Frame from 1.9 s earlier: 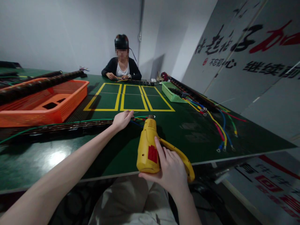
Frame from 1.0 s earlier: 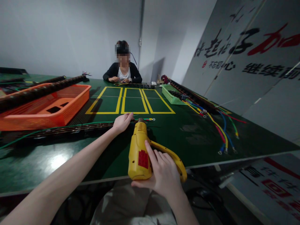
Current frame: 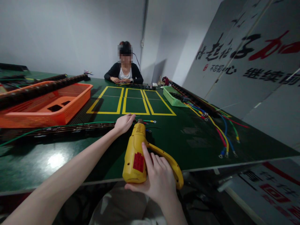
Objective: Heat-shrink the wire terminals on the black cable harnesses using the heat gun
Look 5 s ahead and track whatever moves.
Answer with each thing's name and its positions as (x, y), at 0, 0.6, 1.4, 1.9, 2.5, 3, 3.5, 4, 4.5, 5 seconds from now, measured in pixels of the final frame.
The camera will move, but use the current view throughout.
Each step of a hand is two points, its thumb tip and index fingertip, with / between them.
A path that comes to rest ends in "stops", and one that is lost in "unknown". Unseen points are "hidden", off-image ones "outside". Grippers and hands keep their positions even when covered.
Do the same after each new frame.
yellow heat gun: (136, 154) (153, 149) (131, 155) (146, 150) (148, 150) (132, 156) (146, 152) (150, 151) (135, 155) (135, 155)
left hand: (135, 114)/(135, 122) (135, 114)/(136, 122) (134, 113)/(134, 121) (134, 114)/(135, 122) (135, 114)/(136, 122) (134, 114)/(134, 121) (134, 114)/(135, 122) (135, 114)/(135, 122) (136, 118)/(134, 123) (130, 120)/(130, 119)
right hand: (123, 189)/(144, 143) (144, 175)/(162, 140) (117, 189)/(140, 143) (135, 183)/(155, 140) (137, 176)/(158, 140) (118, 190)/(140, 144) (135, 183)/(155, 141) (138, 176)/(160, 141) (120, 189)/(145, 143) (119, 188)/(144, 143)

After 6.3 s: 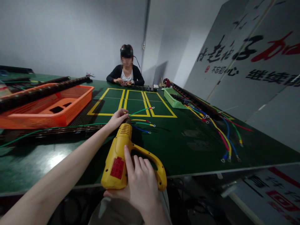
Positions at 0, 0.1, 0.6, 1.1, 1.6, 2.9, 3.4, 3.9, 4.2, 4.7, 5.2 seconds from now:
yellow heat gun: (118, 158) (120, 158) (142, 151) (135, 153) (118, 158) (129, 154) (119, 157) (139, 150) (143, 149) (134, 153) (119, 158)
right hand: (101, 197)/(127, 145) (104, 198)/(128, 145) (130, 181)/(151, 141) (122, 183)/(145, 142) (101, 196)/(127, 145) (115, 187)/(139, 142) (104, 195)/(128, 145) (127, 180)/(147, 140) (132, 176)/(152, 139) (120, 186)/(143, 142) (103, 199)/(128, 146)

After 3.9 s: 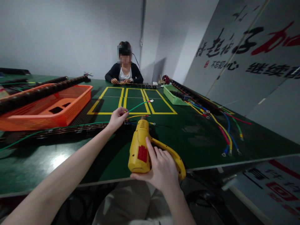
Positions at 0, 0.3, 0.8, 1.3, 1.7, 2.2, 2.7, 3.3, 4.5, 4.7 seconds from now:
yellow heat gun: (141, 148) (145, 146) (136, 150) (121, 156) (123, 153) (132, 152) (150, 146) (130, 151) (144, 145) (144, 145)
left hand: (130, 113)/(128, 112) (130, 113)/(128, 112) (130, 113)/(128, 113) (127, 110)/(129, 113) (127, 109)/(130, 117) stops
right hand: (130, 177)/(148, 137) (135, 173)/(153, 136) (124, 183)/(145, 139) (107, 196)/(130, 144) (113, 186)/(132, 140) (125, 182)/(140, 141) (142, 170)/(160, 137) (118, 180)/(139, 140) (134, 171)/(152, 137) (135, 171)/(152, 137)

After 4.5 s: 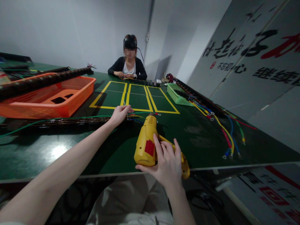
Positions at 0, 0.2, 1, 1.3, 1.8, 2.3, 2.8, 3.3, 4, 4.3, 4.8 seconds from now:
yellow heat gun: (147, 142) (147, 142) (122, 148) (127, 148) (148, 142) (159, 138) (166, 135) (161, 139) (158, 150) (159, 141) (161, 139)
black cable harness with green wire: (82, 122) (82, 122) (82, 122) (82, 122) (83, 122) (82, 122) (81, 122) (78, 119) (95, 122) (120, 117) (178, 72)
left hand: (131, 105)/(133, 111) (132, 105)/(134, 112) (131, 104)/(133, 111) (131, 105)/(133, 112) (132, 105)/(134, 113) (135, 114)/(136, 116) (135, 120)/(135, 117) (136, 107)/(134, 107) (147, 122)/(153, 111) (162, 172)/(173, 172) (166, 172)/(181, 169)
right hand: (136, 166)/(155, 134) (137, 167)/(156, 134) (106, 181)/(131, 138) (114, 179)/(135, 138) (136, 166)/(156, 135) (149, 156)/(168, 131) (159, 149)/(173, 128) (162, 143)/(172, 127) (150, 132)/(147, 117) (167, 120)/(160, 98) (224, 72)/(239, 37)

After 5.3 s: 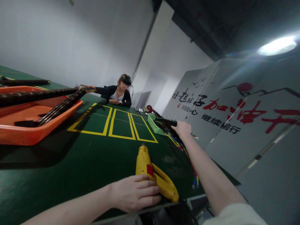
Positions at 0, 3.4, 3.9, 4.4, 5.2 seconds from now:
yellow heat gun: (145, 167) (147, 163) (147, 163) (143, 171) (159, 182)
black cable harness with short leads: (61, 108) hidden hidden (94, 153) (79, 155)
right hand: (173, 126)/(178, 124) (172, 139)/(170, 135) (167, 161)/(163, 154) (158, 177)/(154, 171) (176, 183)/(171, 184)

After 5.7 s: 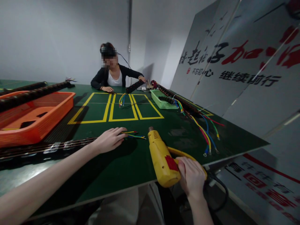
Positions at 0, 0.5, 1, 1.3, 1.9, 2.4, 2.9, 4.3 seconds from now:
yellow heat gun: (162, 159) (154, 165) (151, 166) (138, 168) (135, 166) (153, 161) (129, 167) (142, 163)
black cable harness with short leads: (59, 149) (56, 148) (49, 147) (49, 147) (49, 146) (47, 145) (50, 146) (54, 146)
left hand: (122, 140)/(127, 137) (122, 136)/(126, 128) (118, 136)/(122, 131) stops
right hand: (181, 161)/(175, 160) (172, 168)/(166, 165) (171, 170)/(164, 167) (158, 167)/(152, 166) (158, 164)/(156, 165) (175, 161)/(172, 162) (152, 166)/(151, 169) (165, 165)/(162, 169)

